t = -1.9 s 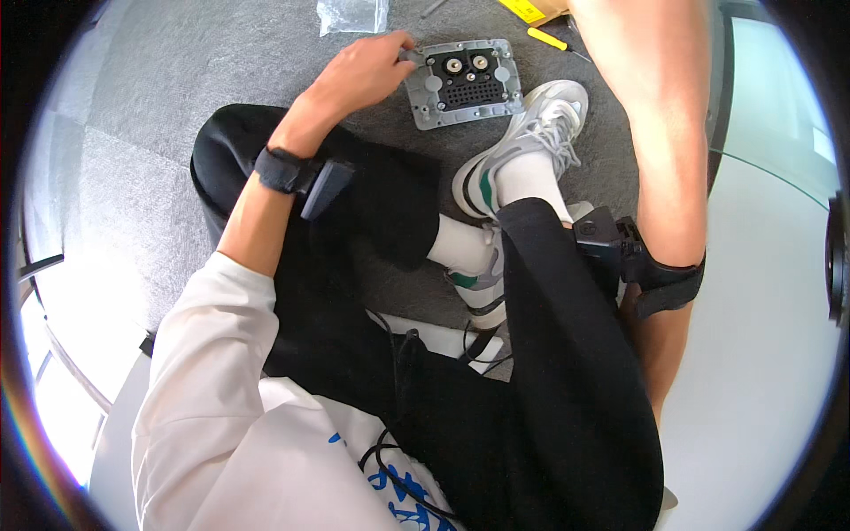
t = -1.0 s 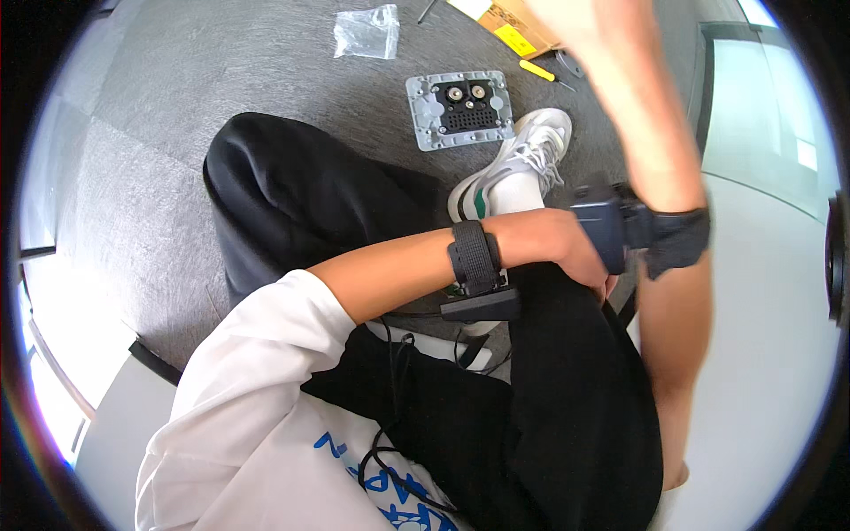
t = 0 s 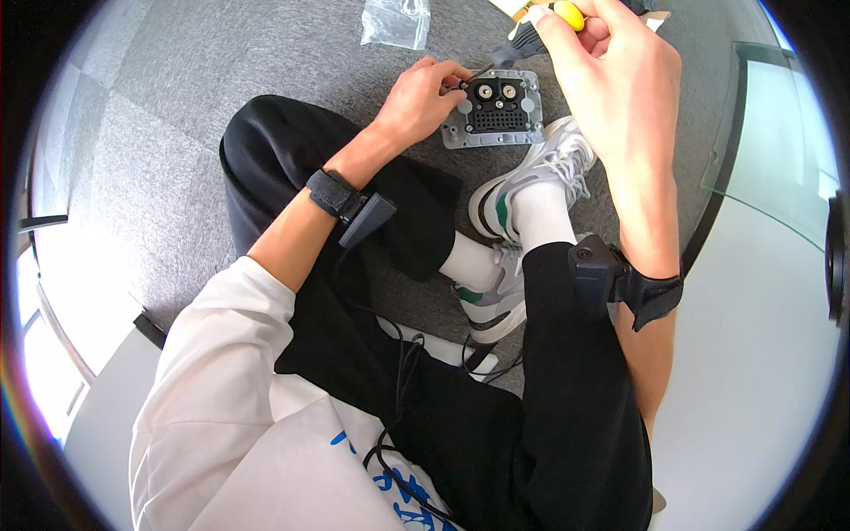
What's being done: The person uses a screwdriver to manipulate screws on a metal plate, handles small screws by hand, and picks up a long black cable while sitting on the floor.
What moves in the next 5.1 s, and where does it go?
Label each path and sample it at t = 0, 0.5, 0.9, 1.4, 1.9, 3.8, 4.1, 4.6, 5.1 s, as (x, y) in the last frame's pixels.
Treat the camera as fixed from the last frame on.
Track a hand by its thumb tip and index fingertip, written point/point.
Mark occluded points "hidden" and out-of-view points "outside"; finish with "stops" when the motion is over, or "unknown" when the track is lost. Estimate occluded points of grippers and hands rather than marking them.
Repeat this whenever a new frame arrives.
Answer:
black and yellow screwdriver: (518, 48) (513, 50) (514, 51) (512, 52) (517, 45) (504, 54) (512, 52) (533, 58) (517, 56)
left hand: (460, 95)/(463, 74) (459, 83)/(461, 73) (459, 83)/(461, 73) (459, 82)/(457, 71) (454, 81)/(456, 71) (500, 72)/(519, 17) (498, 76)/(520, 35) (508, 65)/(519, 38) (511, 70)/(516, 46)
right hand: (546, 10)/(571, 22) (534, 13)/(560, 26) (534, 14)/(557, 23) (516, 44)/(553, 43) (493, 35)/(542, 36) (486, 40)/(523, 27) (519, 24)/(556, 28) (531, 38)/(572, 41) (512, 33)/(553, 22)

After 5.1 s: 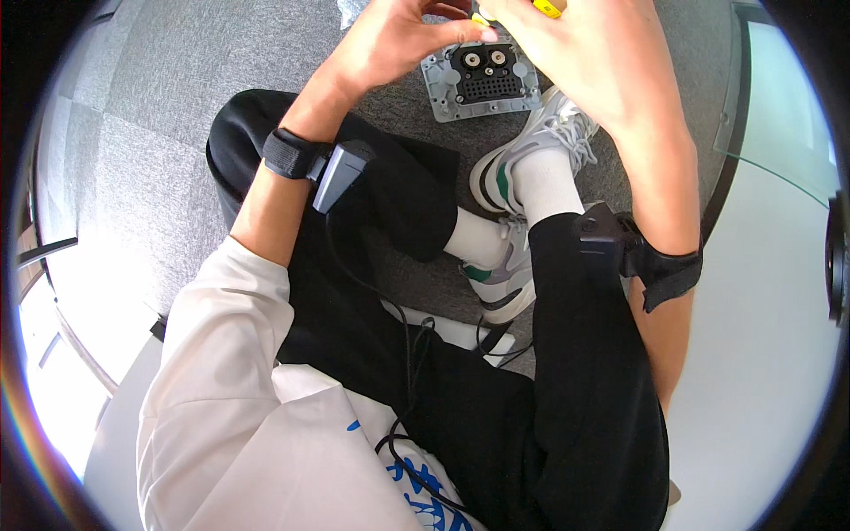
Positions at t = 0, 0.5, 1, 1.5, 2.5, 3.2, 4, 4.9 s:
left hand: (489, 32)/(491, 8) (475, 31)/outside (474, 33)/outside (471, 30)/outside (478, 32)/outside (469, 29)/outside (486, 46)/outside (468, 29)/(483, 9)
right hand: outside outside outside outside outside outside (485, 7)/outside (474, 7)/outside

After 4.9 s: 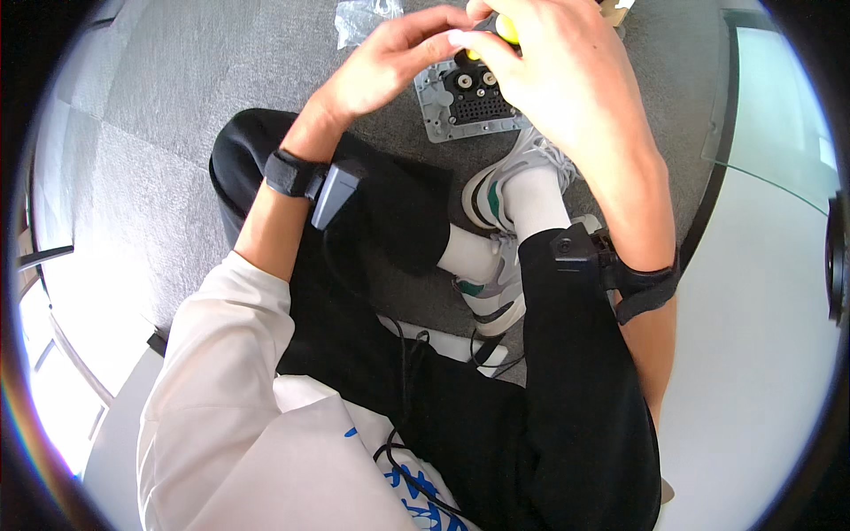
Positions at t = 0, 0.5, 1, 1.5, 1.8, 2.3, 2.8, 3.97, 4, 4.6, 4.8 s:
black and yellow screwdriver: (483, 41) (482, 51) (458, 32) (465, 40) (482, 34) (482, 39) (478, 42) (475, 48) (475, 48) (463, 55) (482, 56)
left hand: (462, 53)/(476, 31) (475, 60)/(481, 27) (436, 52)/(438, 17) (448, 63)/(452, 22) (461, 65)/(473, 22) (461, 78)/(470, 48) (470, 77)/(479, 40) (461, 71)/(467, 49) (454, 70)/(460, 42) (456, 114)/(411, 69) (461, 107)/(415, 71)
right hand: (469, 34)/(491, 21) (476, 46)/(481, 19) (467, 37)/(474, 11) (465, 39)/(471, 26) (472, 35)/(486, 24) (477, 40)/(513, 29) (472, 36)/(507, 21) (492, 69)/(484, 48) (493, 68)/(485, 47) (492, 51)/(481, 40) (497, 56)/(491, 47)

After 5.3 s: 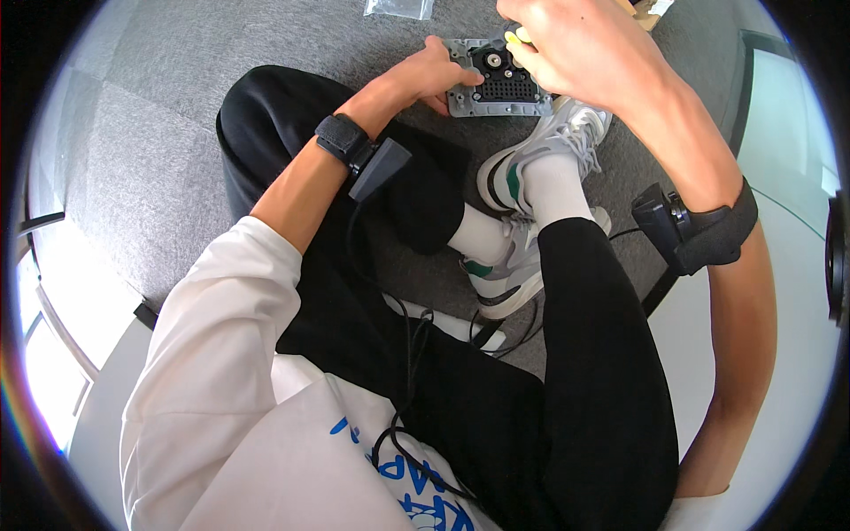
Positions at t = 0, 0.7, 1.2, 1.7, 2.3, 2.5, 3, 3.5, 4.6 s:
black and yellow screwdriver: (514, 38) (519, 27) (496, 27) (503, 30) (518, 24) (566, 40) (523, 5) (454, 3) (476, 26)
left hand: (481, 78)/(439, 51) (482, 76)/(448, 58) (479, 77)/(443, 59) (481, 75)/(442, 56) (477, 74)/(450, 63) (471, 77)/(431, 43) outside outside outside
right hand: (524, 37)/(539, 34) (517, 23)/(548, 25) (528, 31)/(510, 10) (534, 25)/(535, 25) (525, 7)/(531, 4) outside (573, 26)/(551, 10) (546, 93)/(548, 84) (559, 99)/(548, 96)

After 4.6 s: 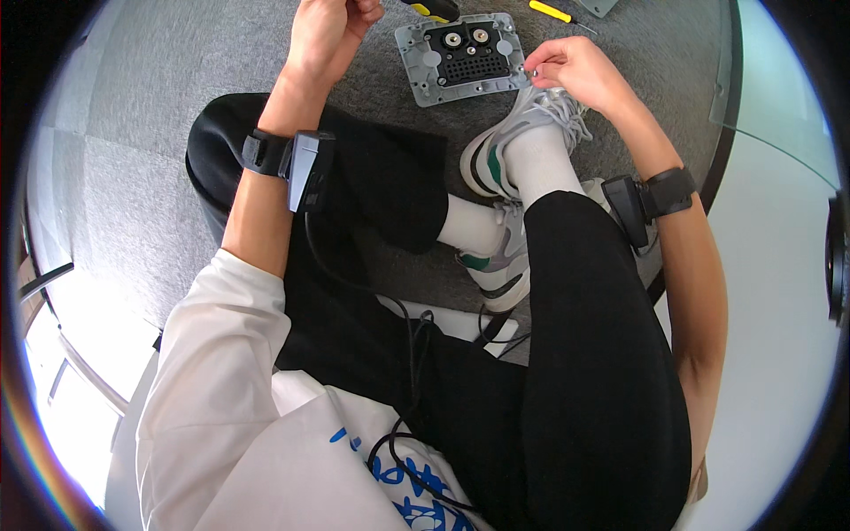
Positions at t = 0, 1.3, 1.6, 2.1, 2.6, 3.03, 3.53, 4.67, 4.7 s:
black and yellow screwdriver: (425, 7) (436, 17) (435, 18) (433, 18) (432, 17) (493, 5) outside (482, 31) (483, 31)
small metal screw: (534, 73) (513, 69) (512, 71) (507, 71) hidden hidden hidden hidden hidden
left hand: outside outside outside outside outside outside outside/(409, 4) (408, 2)/(419, 18) (409, 2)/(419, 18)
right hand: (537, 68)/(525, 67) (516, 65)/(527, 58) (515, 65)/(527, 57) (511, 67)/(521, 55) (516, 55)/(525, 52) outside outside outside/(565, 27) outside/(567, 24)

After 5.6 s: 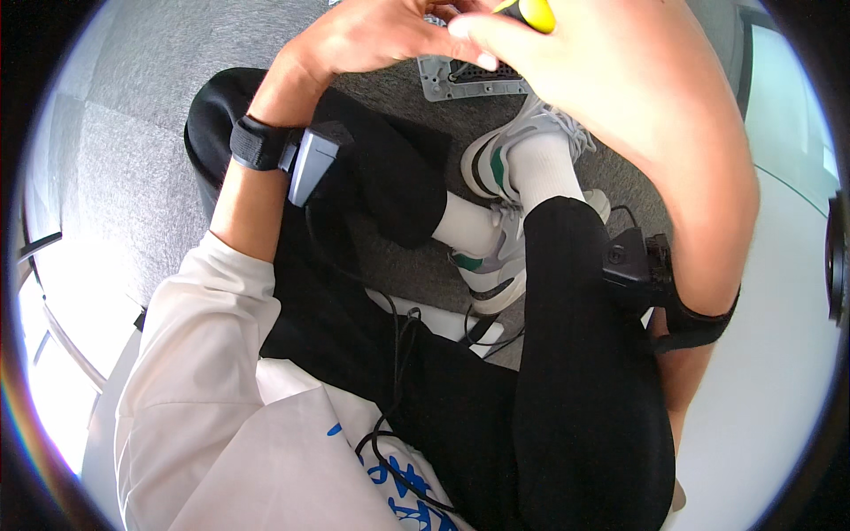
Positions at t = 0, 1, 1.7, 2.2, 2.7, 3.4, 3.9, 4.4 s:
black and yellow screwdriver: (513, 17) (517, 44) (489, 35) (494, 43) (495, 35) (496, 54) (492, 52) (487, 42)
left hand: (481, 57)/(509, 24) (484, 82)/(528, 38) (462, 78)/(499, 44) (468, 81)/(501, 42) (467, 66)/(496, 21) (452, 75)/(493, 18) (481, 75)/(515, 10) (486, 82)/(521, 5)
right hand: (434, 3)/(493, 14) (508, 25)/(570, 30) unknown

